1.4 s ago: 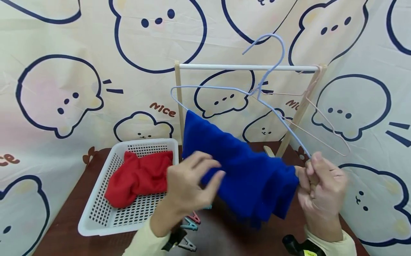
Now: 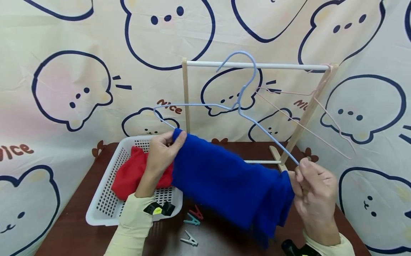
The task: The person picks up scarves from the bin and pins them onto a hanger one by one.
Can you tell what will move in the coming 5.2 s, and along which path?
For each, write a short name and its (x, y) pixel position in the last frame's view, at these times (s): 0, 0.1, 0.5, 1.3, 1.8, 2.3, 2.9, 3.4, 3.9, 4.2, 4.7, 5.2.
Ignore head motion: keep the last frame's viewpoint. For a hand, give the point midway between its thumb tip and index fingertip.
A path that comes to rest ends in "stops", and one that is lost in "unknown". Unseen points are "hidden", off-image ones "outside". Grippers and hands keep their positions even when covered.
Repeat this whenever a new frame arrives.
blue fringed scarf: (231, 181) (226, 179) (212, 175) (210, 158) (202, 167) (198, 171) (214, 160) (245, 153) (243, 157) (250, 158) (254, 161) (259, 161)
light blue hanger: (236, 111) (239, 111) (238, 112) (238, 98) (220, 108) (204, 114) (230, 107) (280, 82) (289, 83) (299, 83) (295, 89) (303, 87)
left hand: (177, 137) (170, 134) (147, 128) (257, 174) (261, 171) (253, 166) (247, 168) (201, 163) (214, 173) (210, 177) (215, 184) (192, 219)
right hand: (297, 170) (298, 171) (299, 173) (298, 163) (280, 165) (262, 171) (286, 168) (331, 160) (342, 160) (352, 161) (348, 163) (359, 165)

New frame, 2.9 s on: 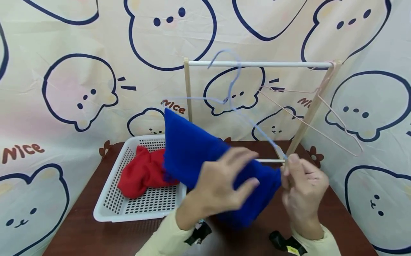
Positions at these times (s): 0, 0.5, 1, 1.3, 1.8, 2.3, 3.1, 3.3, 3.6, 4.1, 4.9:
blue fringed scarf: (213, 158) (245, 151) (243, 156) (249, 156) (254, 159) (259, 159) (272, 160) (272, 164) (274, 163) (273, 169) (274, 172)
light blue hanger: (228, 105) (278, 80) (287, 80) (298, 80) (294, 87) (302, 85) (321, 86) (317, 90) (314, 91) (311, 96) (311, 101)
left hand: (246, 165) (202, 161) (215, 171) (211, 176) (216, 183) (193, 216) (188, 231) (188, 233) (185, 232) (183, 234) (184, 239)
right hand: (284, 165) (329, 158) (341, 157) (352, 158) (348, 160) (360, 162) (379, 171) (376, 169) (372, 169) (368, 171) (373, 176)

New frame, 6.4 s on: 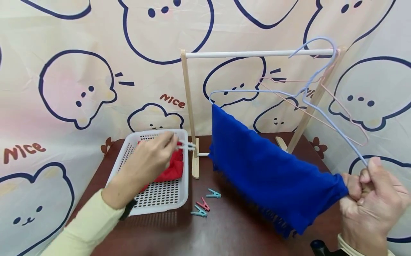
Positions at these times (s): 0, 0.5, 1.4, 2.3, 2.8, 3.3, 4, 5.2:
blue fringed scarf: (270, 173) (263, 176) (257, 179) (255, 175) (266, 166) (269, 162) (276, 163) hidden
light blue hanger: (300, 100) (290, 100) (271, 103) (281, 100) (304, 89) (315, 85) (320, 87) hidden
gray clothespin: (186, 146) (205, 115) hidden (209, 113) (227, 98) (234, 92) (240, 92) hidden
left hand: (172, 144) (190, 110) (196, 109) (187, 121) (186, 208) (188, 220) (189, 213) unknown
right hand: (365, 169) (358, 168) (344, 166) (348, 166) (367, 161) (378, 161) (381, 164) unknown

